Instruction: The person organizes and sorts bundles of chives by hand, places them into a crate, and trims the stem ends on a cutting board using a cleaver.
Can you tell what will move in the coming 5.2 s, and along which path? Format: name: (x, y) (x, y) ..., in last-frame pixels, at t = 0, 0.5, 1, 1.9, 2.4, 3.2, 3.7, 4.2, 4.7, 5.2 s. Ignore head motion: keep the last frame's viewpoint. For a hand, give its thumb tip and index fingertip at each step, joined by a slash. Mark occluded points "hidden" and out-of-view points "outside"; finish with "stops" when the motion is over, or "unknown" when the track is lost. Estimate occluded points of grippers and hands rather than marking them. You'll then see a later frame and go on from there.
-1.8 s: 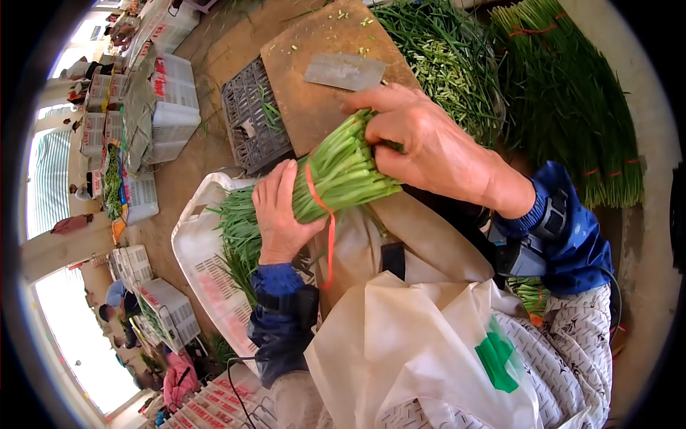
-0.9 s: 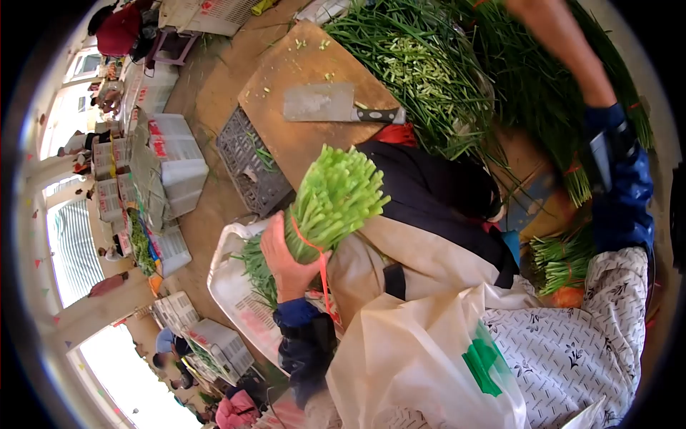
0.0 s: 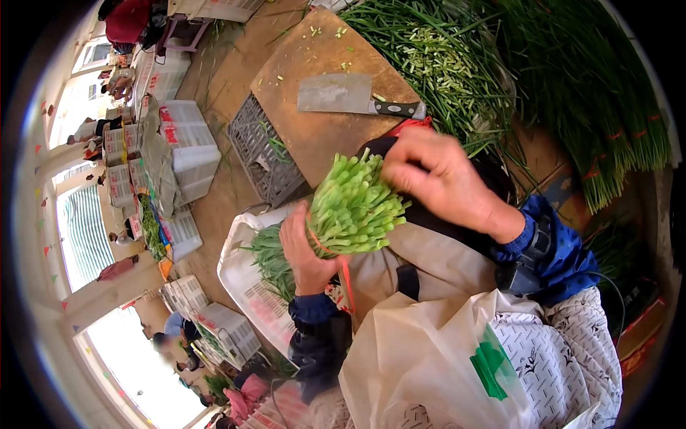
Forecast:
chive bundle tied with red band: (332, 223) (330, 225) (335, 225) (332, 228) (333, 225) (320, 235) (327, 223) (323, 213) (322, 212) (316, 220)
left hand: (355, 240)/(301, 205) (358, 243)/(302, 207) (359, 242)/(302, 208) (360, 240)/(303, 207) (359, 243)/(302, 206) (350, 237)/(299, 209) (353, 247)/(292, 203) (340, 245)/(298, 196) stops
right hand: (394, 169)/(396, 166) (385, 229)/(379, 207) (443, 111)/(443, 105) (366, 175)/(368, 167) (375, 150)/(375, 140) (348, 175)/(366, 182) (342, 137)/(347, 149) (514, 57)/(514, 56) (404, 136)/(397, 127) (351, 182)/(349, 171)

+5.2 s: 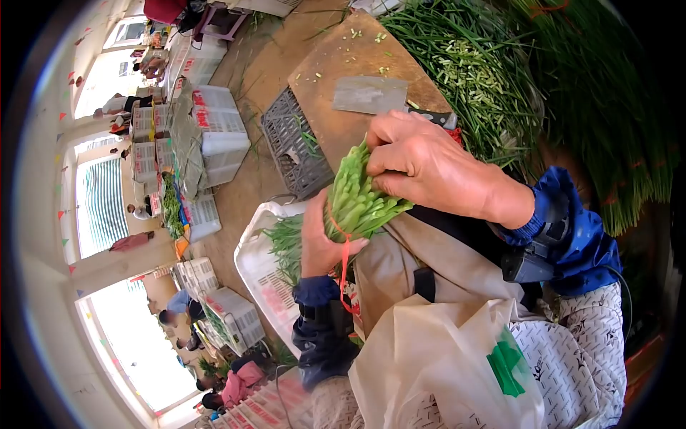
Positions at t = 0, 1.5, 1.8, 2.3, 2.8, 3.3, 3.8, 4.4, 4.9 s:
chive bundle tied with red band: (343, 212) (346, 214) (349, 213) (363, 200) (362, 199) (367, 195) (369, 203) (332, 203) (334, 143)
cleaver with black handle: (382, 98) (382, 98) (382, 98) (382, 98) (382, 98) (382, 98) (382, 98) (382, 98) (386, 82)
single chive leaf: hidden (433, 156) (600, 29) hidden hidden hidden hidden hidden hidden
left hand: (365, 239)/(332, 190) (370, 247)/(324, 191) (357, 262)/(321, 192) (394, 243)/(334, 156) (375, 223)/(343, 164) (376, 221)/(343, 162) (385, 233)/(342, 171) (350, 235)/(302, 178) (352, 148)/(334, 117)
right hand: (382, 179)/(381, 169) (525, 108)/(519, 100) (628, 61)/(623, 45) (403, 190)/(393, 174) (477, 99)/(471, 115) (407, 178)/(403, 172) (486, 105)/(462, 96) (399, 132)/(398, 86) (415, 103)/(410, 95)

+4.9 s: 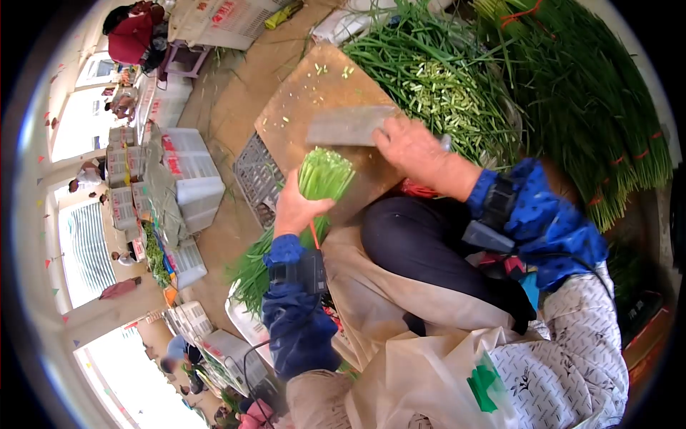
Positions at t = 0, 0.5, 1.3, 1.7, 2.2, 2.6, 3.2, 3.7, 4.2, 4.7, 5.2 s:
chive bundle tied with red band: (311, 196) (312, 194) (306, 196) (254, 211) (151, 279) (167, 340) (234, 314) (223, 304) (307, 330) (333, 327) (309, 368)
cleaver with black handle: (359, 127) (341, 149) (336, 160) (329, 142) (339, 143) stops
left hand: (331, 200)/(308, 168) (326, 195)/(314, 168) (331, 198)/(307, 172) (268, 221)/(235, 184) (169, 307)/(123, 243) (224, 393)/(123, 292) (273, 348)/(181, 289) (272, 367)/(167, 288) (376, 413)/(175, 274) (364, 369)/(290, 272) (372, 400)/(274, 273)
right hand: (392, 146)/(386, 137) (375, 169)/(380, 168) (359, 175)/(362, 173) (354, 159)/(343, 142) (282, 200)/(272, 104) unknown

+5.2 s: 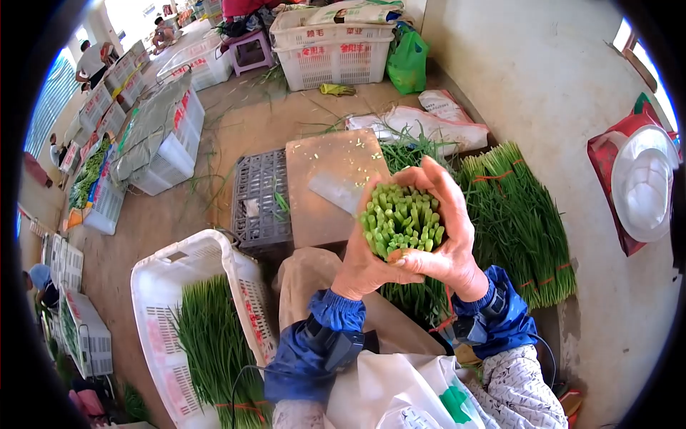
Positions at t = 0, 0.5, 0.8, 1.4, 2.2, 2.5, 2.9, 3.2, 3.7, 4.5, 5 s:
chive bundle tied with red band: (404, 231) (405, 240) (410, 239) (418, 240) (459, 280) (472, 287) (480, 293) (476, 296) (443, 253) (494, 420) (471, 412)
left hand: (425, 275)/(391, 187) (417, 271)/(399, 208) (422, 265)/(403, 208) (437, 280)/(410, 211) (480, 306)/(489, 251) (480, 309)/(493, 262) (485, 315)/(505, 276) (482, 317)/(500, 274) (458, 288)/(447, 239) (428, 219)/(422, 194) (433, 233)/(425, 206)
right hand: (389, 274)/(423, 159) (448, 215)/(446, 209) (465, 223)/(468, 190) (392, 296)/(426, 231) (419, 300)/(457, 254) (500, 309)/(512, 265) (514, 313)/(523, 302) (508, 310)/(515, 304) (441, 293)/(481, 247) (482, 427)/(488, 407) (472, 382)/(474, 381)

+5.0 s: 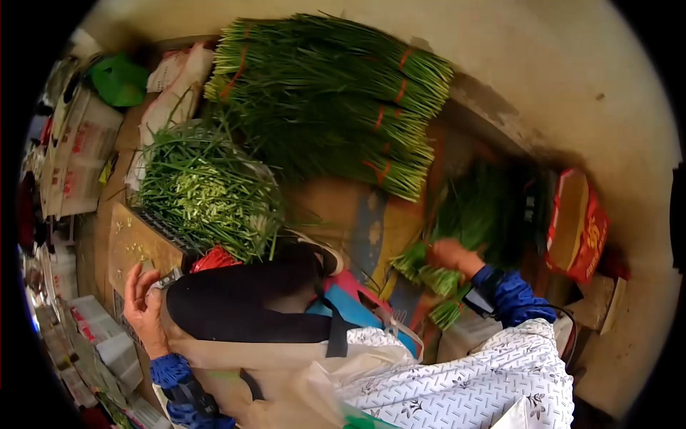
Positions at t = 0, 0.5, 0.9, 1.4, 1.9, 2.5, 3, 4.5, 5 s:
cleaver with black handle: (164, 281) (164, 281) (164, 281) (164, 281) (157, 278) (148, 275) (160, 191) (147, 225) (141, 248)
chive bundle tied with red band: hidden hidden (266, 110) (250, 160) (138, 227) (97, 329) (179, 305) stops
left hand: (154, 287)/(138, 264) (147, 306)/(128, 285) (149, 312)/(131, 299) (184, 188)/(190, 181) (96, 259)/(83, 233) (90, 338)/(61, 321) (143, 295)/(136, 278) (162, 273)/(129, 257) (161, 274)/(138, 266)
right hand: (431, 264)/(434, 257) (223, 109)/(217, 101) (240, 106)/(232, 82) (220, 165)/(196, 138) (123, 290)/(82, 248) (163, 283)/(150, 278) (165, 221)/(170, 222) (159, 258)/(160, 254) (154, 272)/(149, 266)

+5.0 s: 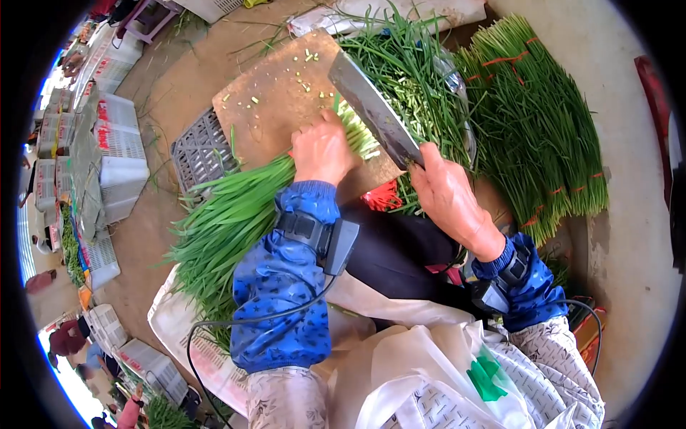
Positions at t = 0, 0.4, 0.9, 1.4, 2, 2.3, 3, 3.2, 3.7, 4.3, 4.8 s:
cleaver with black handle: (381, 118) (369, 124) (347, 100) (358, 102) (351, 103) (420, 100) (374, 121) (353, 105) (365, 107) (397, 117) (397, 117)
chive bundle tied with red band: (277, 180) (279, 180) (279, 174) (276, 176) (277, 174) (276, 168) (288, 175) (279, 183) (206, 125) (379, 299) (396, 273)
left hand: (353, 158)/(325, 123) (349, 151)/(331, 125) (338, 133)/(334, 124) (343, 135)/(339, 128) (355, 154)/(332, 125) (356, 156)/(329, 120) (323, 185)/(300, 142) (322, 189)/(296, 143) (238, 139)/(176, 96) (252, 365)/(237, 350) (371, 291)/(316, 233)
right hand: (415, 170)/(422, 161) (406, 164)/(413, 165) (376, 135)/(387, 136) (388, 142)/(394, 139) (375, 148)/(377, 138) (439, 128)/(438, 127) (399, 158)/(400, 157) (381, 133)/(383, 135) (389, 147)/(383, 127) (425, 265)/(424, 223) (536, 226)/(552, 203)

